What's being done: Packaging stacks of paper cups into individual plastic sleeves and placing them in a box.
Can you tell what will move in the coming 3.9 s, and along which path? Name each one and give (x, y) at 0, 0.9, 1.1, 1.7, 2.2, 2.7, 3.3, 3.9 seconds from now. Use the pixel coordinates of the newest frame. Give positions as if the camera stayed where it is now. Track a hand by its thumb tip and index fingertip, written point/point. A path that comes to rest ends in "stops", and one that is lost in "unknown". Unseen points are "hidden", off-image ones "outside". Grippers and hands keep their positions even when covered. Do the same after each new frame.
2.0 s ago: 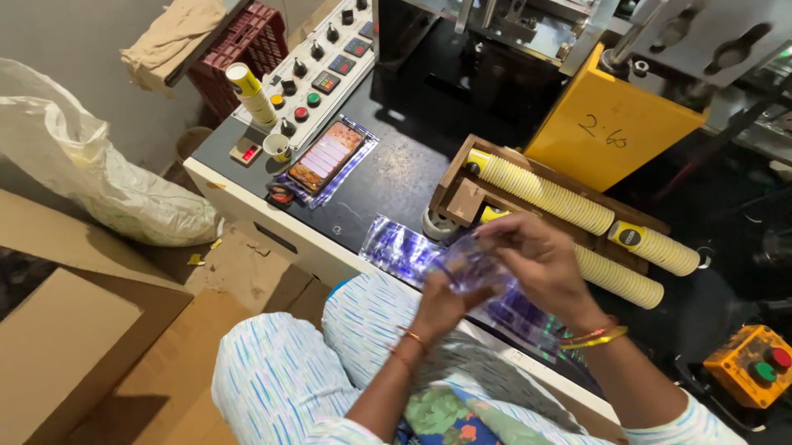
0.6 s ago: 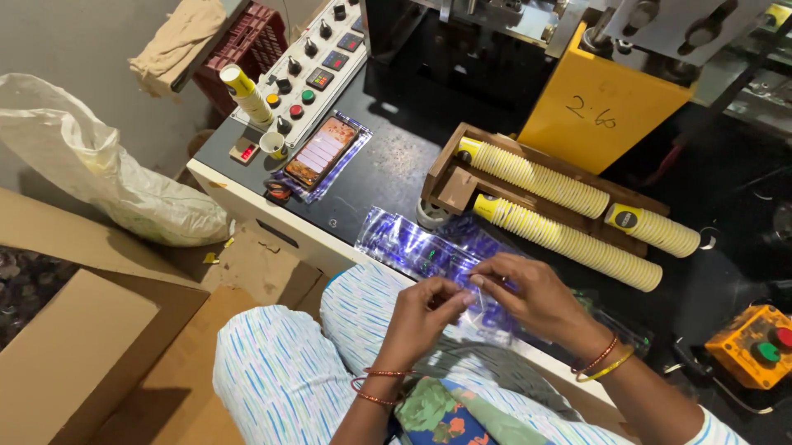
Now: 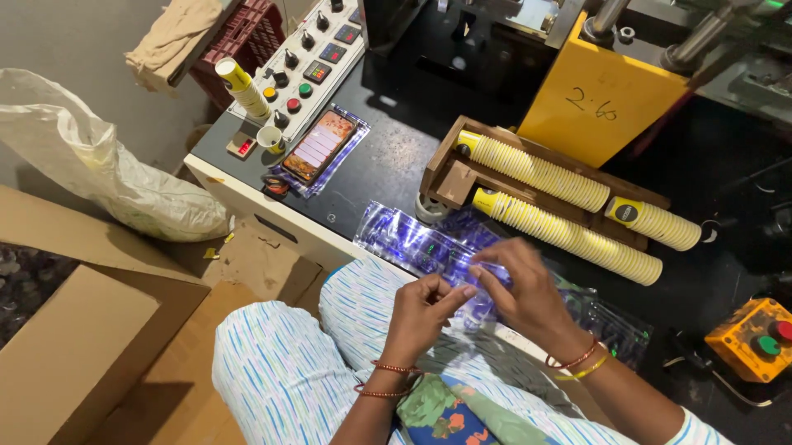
long stack of yellow paper cups: (535, 172) (535, 172) (535, 172) (518, 170) (491, 181) (413, 328) (416, 320) (382, 295)
clear plastic sleeve with purple print: (473, 311) (458, 318) (421, 306) (390, 273) (385, 295) (369, 309) (363, 253) (383, 277)
left hand: (470, 290)/(454, 308) (436, 269)/(437, 270) (377, 254)/(382, 252) (322, 249)/(330, 247) (335, 253)/(341, 251) (321, 208)/(325, 207) (416, 328)/(411, 320) (461, 319)/(458, 303)
right hand: (475, 278)/(481, 262) (462, 336)/(469, 331) (461, 318)/(463, 309) (554, 205)/(568, 178) (482, 136)/(458, 144) (396, 263)/(375, 233) (467, 338)/(441, 305) (442, 306)/(430, 259)

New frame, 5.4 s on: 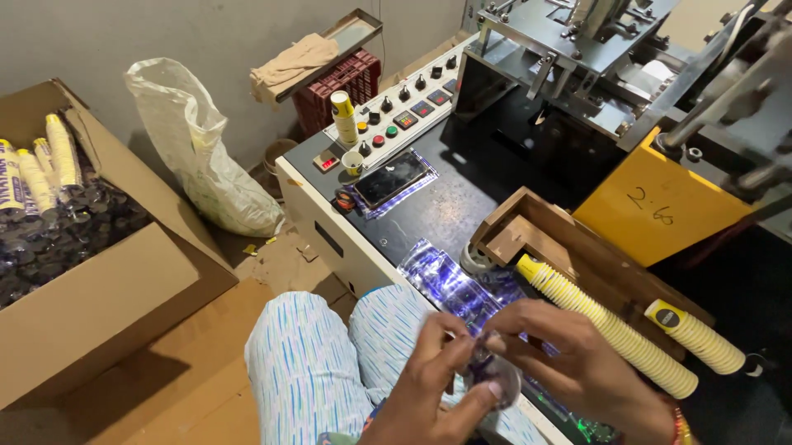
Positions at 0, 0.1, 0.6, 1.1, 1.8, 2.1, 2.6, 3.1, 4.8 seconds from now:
long stack of yellow paper cups: (490, 375) (483, 374) (466, 351) (456, 330) (396, 292) (411, 320) outside hidden hidden
clear plastic sleeve with purple print: (485, 366) (478, 366) (465, 345) (456, 332) (399, 294) (414, 321) outside hidden hidden
left hand: (486, 384)/(491, 353) (472, 375)/(472, 346) (450, 350)/(453, 315) (435, 329)/(448, 340) (363, 294)/(367, 297) (419, 341)/(396, 295) (27, 185)/outside (391, 243)/(367, 216) unknown
right hand: (498, 357)/(486, 339) (484, 347)/(474, 333) (468, 342)/(463, 296) (469, 346)/(470, 327) (460, 328)/(467, 325) (424, 348)/(418, 281) (473, 330)/(470, 281) (573, 347)/(579, 320) outside

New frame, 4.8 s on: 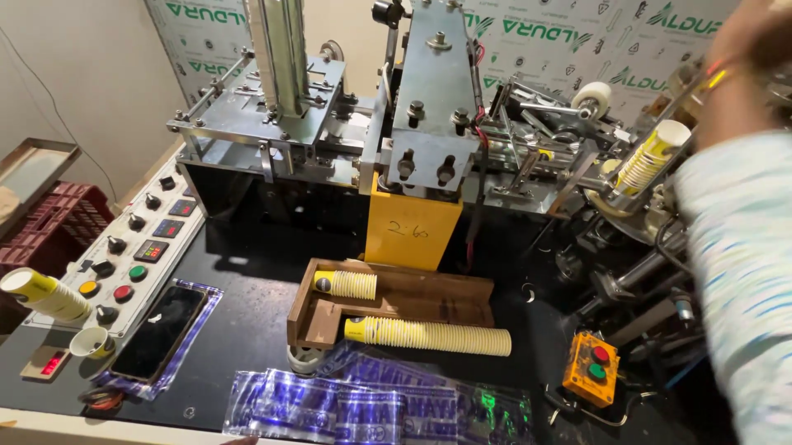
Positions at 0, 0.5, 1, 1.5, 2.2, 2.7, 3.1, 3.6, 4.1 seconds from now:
long stack of yellow paper cups: hidden hidden (428, 289) (413, 297) (391, 298) (371, 301) stops

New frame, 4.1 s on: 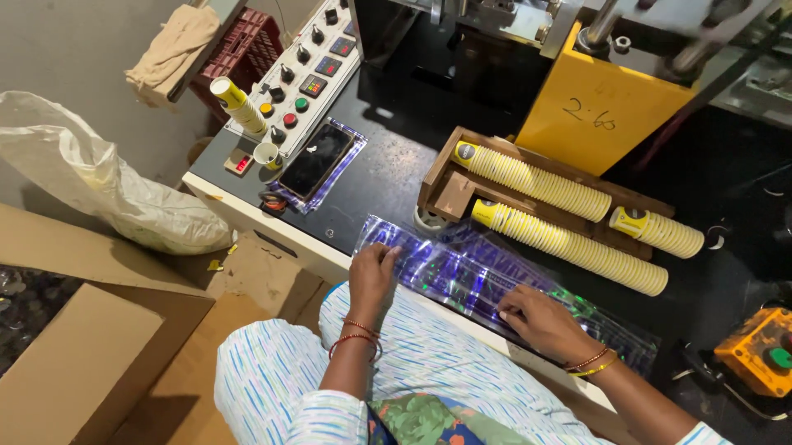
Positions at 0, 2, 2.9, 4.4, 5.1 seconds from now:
long stack of yellow paper cups: (532, 182) (532, 182) (532, 182) (534, 175) (509, 185)
clear plastic sleeve with purple print: (476, 282) (566, 253) (485, 335) (425, 298) (423, 297)
left hand: (400, 251)/(391, 255) (419, 275)/(422, 280) (471, 328)/(448, 329) (318, 272)/(328, 271) (353, 284)/(362, 281)
right hand: (505, 317)/(507, 310) (738, 209)/(754, 199) (467, 302)/(476, 301) (575, 217)/(593, 190) (507, 141)/(481, 146)

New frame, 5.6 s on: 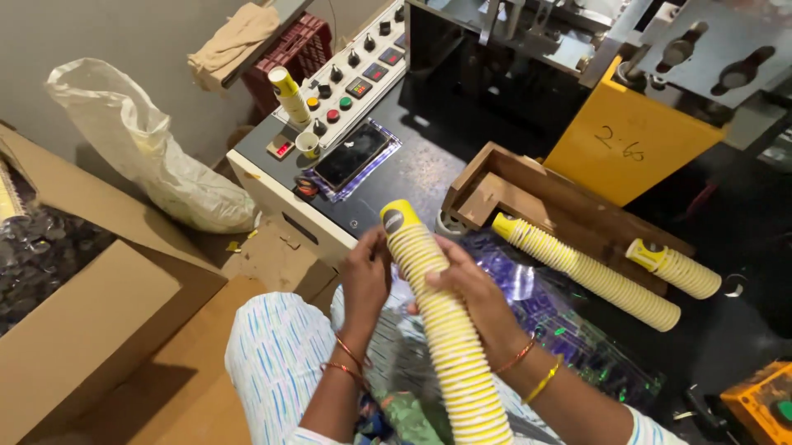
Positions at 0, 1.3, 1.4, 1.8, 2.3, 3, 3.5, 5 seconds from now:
long stack of yellow paper cups: (445, 324) (431, 298) (427, 281) (373, 279) (439, 314) (429, 283) (430, 294) (432, 312)
clear plastic sleeve with purple print: (415, 315) (387, 255) (398, 255) (389, 285) (446, 311) (441, 297) (440, 302) (436, 316)
left hand: (385, 238)/(388, 229) (460, 294)/(455, 293) (468, 295)/(464, 292) (521, 338)/(502, 341) (400, 337)/(403, 308) (439, 336)/(450, 308) (445, 332)/(462, 311) (402, 316)/(400, 310)
right hand: (436, 270)/(420, 243) (489, 349)/(488, 284) (486, 327)/(487, 264) (418, 308)/(419, 255) (483, 294)/(477, 285) (467, 371)/(470, 354) (465, 349)/(454, 331) (462, 313)/(478, 324)

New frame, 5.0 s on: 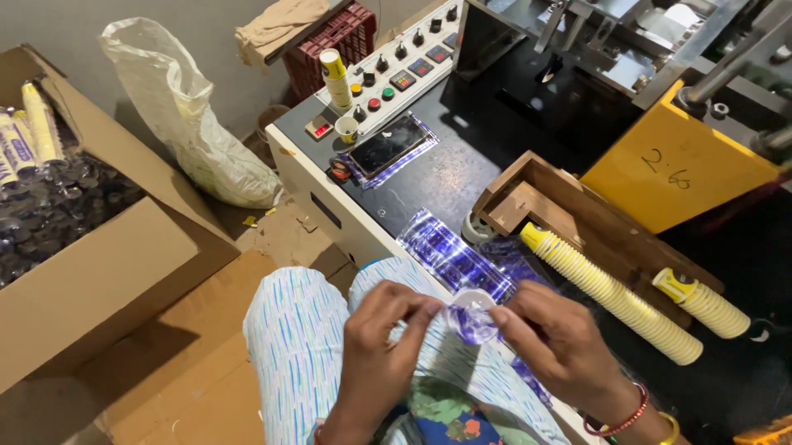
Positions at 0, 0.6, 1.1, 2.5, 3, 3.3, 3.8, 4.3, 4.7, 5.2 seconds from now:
long stack of yellow paper cups: (611, 293) (611, 293) (611, 293) (637, 283) (718, 309) (683, 254) (655, 233) (626, 230) stops
long stack of yellow paper cups: (473, 314) (317, 288) outside hidden hidden hidden hidden hidden hidden hidden
clear plastic sleeve with purple print: (473, 319) (317, 288) outside hidden hidden hidden hidden hidden hidden hidden
short stack of yellow paper cups: hidden hidden hidden hidden hidden hidden hidden (710, 285) (740, 301) (733, 302)
left hand: (440, 314)/(438, 308) (345, 312)/(312, 271) (77, 157)/outside (551, 264)/(559, 242) (634, 260)/(645, 244) (640, 266)/(661, 245) (434, 239)/(426, 219) (431, 246)/(412, 226) (433, 249)/(417, 222) (437, 245)/(421, 234)
right hand: (499, 319)/(514, 333) (536, 325)/(529, 300) (555, 301)/(557, 289) (710, 341)/(763, 352) outside (746, 319)/(763, 308) (683, 280)/(719, 255) (679, 286)/(697, 252) (684, 271)/(692, 264) (680, 270)/(682, 262)

